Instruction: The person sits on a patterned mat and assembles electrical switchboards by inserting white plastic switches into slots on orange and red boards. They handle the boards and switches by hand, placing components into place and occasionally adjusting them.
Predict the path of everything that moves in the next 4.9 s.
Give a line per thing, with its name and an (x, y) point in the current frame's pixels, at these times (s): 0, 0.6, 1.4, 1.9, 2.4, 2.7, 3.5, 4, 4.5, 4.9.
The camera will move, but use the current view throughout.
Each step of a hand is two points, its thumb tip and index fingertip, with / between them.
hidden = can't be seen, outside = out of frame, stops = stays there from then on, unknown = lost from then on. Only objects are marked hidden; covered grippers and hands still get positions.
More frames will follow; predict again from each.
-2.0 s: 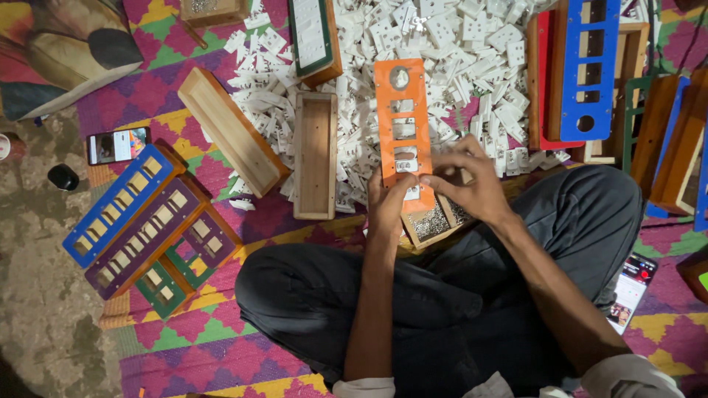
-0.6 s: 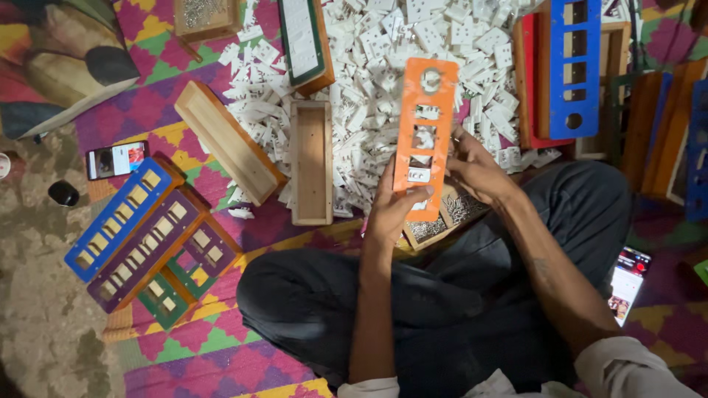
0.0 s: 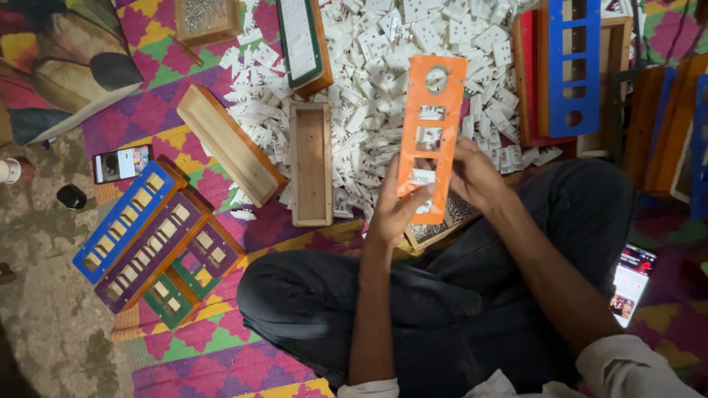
orange switchboard faceplate: (429, 139) (432, 135) (412, 140) (427, 143) (433, 146) (437, 141) (405, 139) (427, 145) (419, 148) (417, 149)
white square socket: hidden (430, 138) (412, 137) (426, 141) (432, 144) (436, 142) (406, 133) (428, 144) (420, 142) (418, 146)
left hand: (433, 186)/(421, 147) (429, 193)/(421, 150) (418, 186)/(411, 152) (425, 188)/(425, 160) (429, 195)/(423, 157) (430, 193)/(424, 151) (414, 185)/(399, 146) (422, 191)/(416, 149) (421, 193)/(422, 157) (419, 192)/(409, 153)
right hand: (444, 144)/(432, 133) (462, 135)/(454, 143) (465, 193)/(469, 186) (457, 145)/(454, 143) (450, 149)/(445, 129) (458, 135)/(444, 132) (442, 192)/(438, 184) (445, 148)/(438, 143) (437, 147)/(435, 144) (446, 153)/(441, 145)

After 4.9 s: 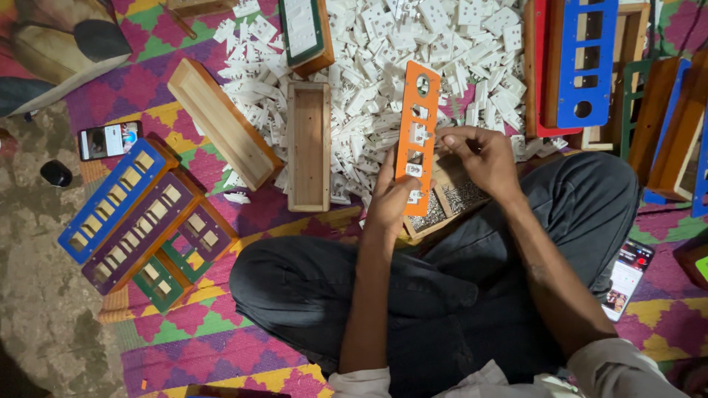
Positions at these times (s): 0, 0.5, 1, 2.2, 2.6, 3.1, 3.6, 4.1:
orange switchboard faceplate: (417, 137) (425, 137) (420, 137) (381, 135) (370, 140) (371, 138) (384, 127) (429, 125)
white square socket: (418, 134) (426, 134) (422, 131) (379, 128) (367, 132) (368, 130) (383, 122) (431, 118)
white plastic switch: hidden hidden hidden hidden hidden hidden (430, 109) (424, 144)
left hand: (417, 182)/(409, 141) (419, 187)/(415, 145) (419, 187)/(422, 145) (399, 162)/(379, 141) (391, 163)/(369, 144) (393, 165)/(368, 142) (405, 163)/(385, 141) (427, 179)/(417, 132)
right hand: (447, 142)/(442, 134) (444, 141)/(440, 136) (435, 139)/(442, 130) (453, 90)/(461, 84) (424, 102)/(420, 89) (397, 118)/(396, 102) (429, 108)/(435, 111) (441, 139)/(449, 101)

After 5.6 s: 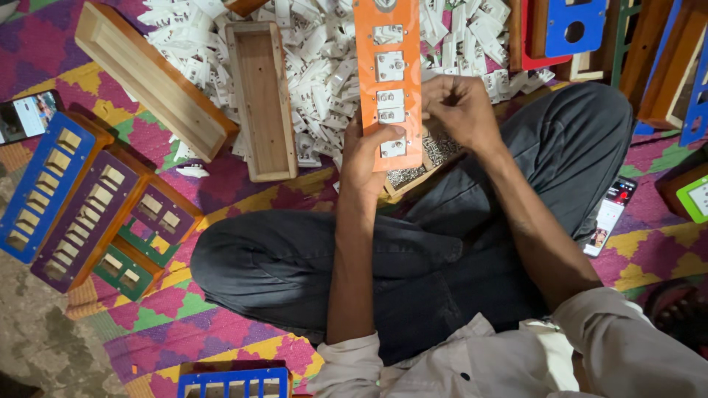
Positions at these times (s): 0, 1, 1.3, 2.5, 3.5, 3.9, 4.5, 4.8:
orange switchboard faceplate: (389, 70) (409, 71) (408, 73) (354, 68) (370, 72) (365, 74) (357, 64) (374, 72)
white square socket: (389, 66) (410, 67) (410, 67) (353, 63) (369, 67) (364, 68) (357, 57) (375, 69)
white plastic switch: (389, 98) (405, 100) (405, 100) (360, 93) (374, 96) (369, 98) (363, 89) (378, 105)
left hand: (399, 134)/(399, 102) (404, 133)/(395, 91) (407, 131)/(400, 87) (369, 115)/(333, 83) (382, 125)/(367, 87) (377, 126)/(368, 92) (375, 121)/(360, 75) (350, 147)/(355, 80)
right hand: (420, 98)/(415, 95) (420, 76)/(406, 79) (426, 74)/(413, 93) (396, 158)/(403, 138) (400, 107)/(404, 93) (398, 113)/(396, 98) (408, 101)/(404, 91) (414, 10)/outside

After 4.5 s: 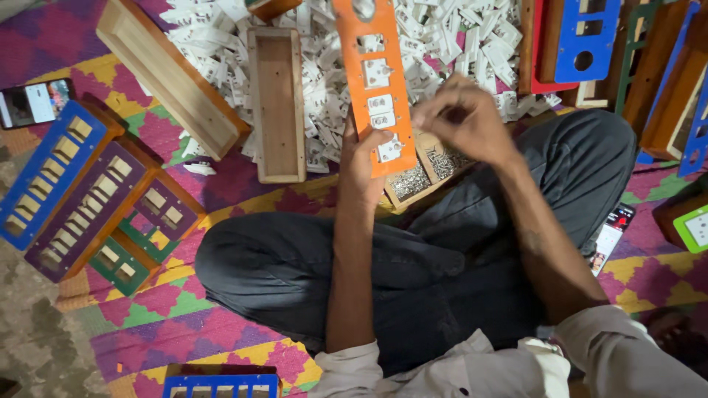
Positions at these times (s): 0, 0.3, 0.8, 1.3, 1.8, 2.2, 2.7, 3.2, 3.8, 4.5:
orange switchboard faceplate: (376, 80) (393, 89) (364, 113) (358, 121) (367, 116) (410, 125) (422, 132) (408, 119) (412, 126) (369, 120)
white square socket: (376, 73) (394, 85) (362, 107) (356, 112) (365, 108) (410, 121) (422, 130) (408, 118) (411, 124) (368, 112)
white plastic switch: (379, 104) (394, 120) (373, 135) (367, 138) (373, 135) (406, 150) (413, 158) (404, 147) (406, 152) (374, 138)
white plastic switch: hidden hidden hidden hidden hidden hidden (429, 103) (411, 88) (414, 93) (362, 87)
handful of white switches: hidden (444, 33) (482, 19) hidden hidden hidden hidden hidden hidden hidden
left hand: (389, 135)/(377, 90) (365, 159)/(373, 95) (323, 111)/(365, 91) (321, 115)/(354, 97) (333, 110)/(368, 92) (377, 110)/(425, 104) (394, 115)/(433, 109) (372, 111)/(412, 101) (379, 113)/(426, 108) (337, 108)/(369, 97)
right hand: (422, 118)/(419, 108) (433, 33)/(439, 23) (506, 23)/(490, 20) (435, 85)/(455, 74) (463, 40)/(461, 31) (453, 80)/(439, 81) (436, 101)/(428, 106) (441, 161)/(443, 145) (440, 100)/(435, 94) (414, 184)/(412, 179)

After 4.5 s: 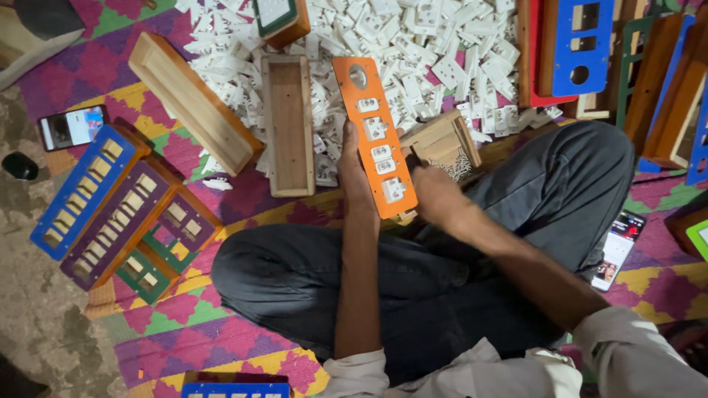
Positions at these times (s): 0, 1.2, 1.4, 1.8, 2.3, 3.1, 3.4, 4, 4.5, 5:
orange switchboard faceplate: (375, 136) (408, 140) (404, 141) (401, 138) (419, 158) (397, 75) (390, 110) (398, 94) (364, 95) (372, 102)
white square socket: (374, 128) (410, 137) (405, 135) (401, 130) (424, 152) (402, 91) (389, 113) (401, 115) (369, 110) (376, 111)
white plastic switch: (381, 153) (405, 163) (405, 161) (402, 157) (416, 176) (397, 61) (380, 90) (397, 86) (359, 84) (368, 87)
white plastic switch: (367, 105) (413, 113) (405, 110) (399, 105) (430, 127) (408, 120) (397, 136) (405, 142) (379, 135) (385, 136)
left hand: (344, 125)/(375, 114) (394, 129)/(404, 110) (377, 126)/(404, 112) (367, 127)/(406, 119) (395, 124)/(435, 131) (401, 153)/(372, 105) (414, 154)/(386, 112) (425, 153)/(404, 113) (399, 141)/(368, 112) (395, 146)/(370, 113)
right hand: (421, 196)/(418, 191) (430, 113)/(421, 108) (423, 116)/(423, 111) (418, 121)/(429, 105) (456, 84)/(450, 76) (462, 171)/(455, 156) (447, 171)/(448, 160) (431, 141)/(421, 127) (413, 199)/(409, 195) (421, 136)/(417, 129)

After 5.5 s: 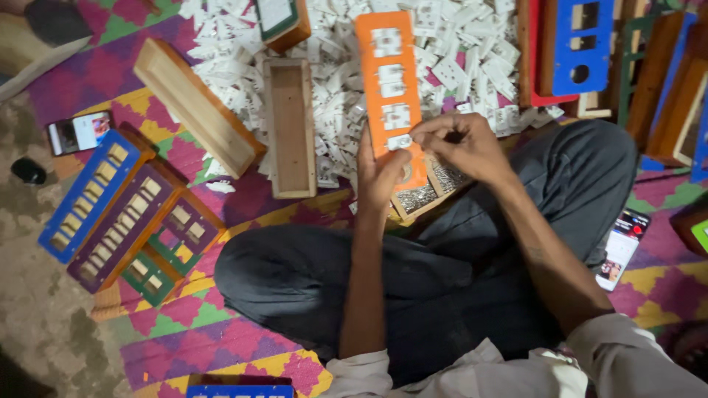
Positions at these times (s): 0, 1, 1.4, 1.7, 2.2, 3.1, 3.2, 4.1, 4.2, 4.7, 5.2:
orange switchboard faceplate: (393, 102) (363, 96) (377, 109) (408, 115) (410, 115) (379, 116) (382, 120) (410, 125) (407, 124) (397, 121) (396, 123)
white square socket: (396, 116) (370, 112) (383, 127) (411, 134) (412, 134) (385, 129) (385, 131) (411, 139) (409, 138) (399, 133) (398, 135)
white plastic switch: (393, 88) (359, 86) (374, 100) (409, 106) (411, 106) (378, 103) (378, 107) (411, 113) (407, 111) (395, 107) (394, 110)
white plastic switch: (399, 142) (380, 136) (392, 150) (412, 160) (414, 161) (391, 153) (392, 155) (411, 162) (409, 161) (399, 157) (398, 159)
left hand: (404, 153)/(384, 116) (390, 147)/(369, 120) (407, 141)/(379, 111) (430, 155)/(412, 118) (432, 158)/(412, 119) (406, 145)/(385, 119) (407, 145)/(386, 118) (427, 158)/(410, 124) (427, 158)/(410, 124) (417, 153)/(404, 129) (418, 154)/(407, 131)
right hand: (421, 142)/(414, 134) (430, 162)/(437, 157) (445, 153)/(447, 144) (438, 129)/(433, 127) (434, 132)/(427, 129) (427, 185)/(417, 176) (428, 164)/(422, 154) (425, 131)/(425, 123) (425, 131)/(425, 122) (414, 149)/(422, 135) (418, 147)/(421, 131)

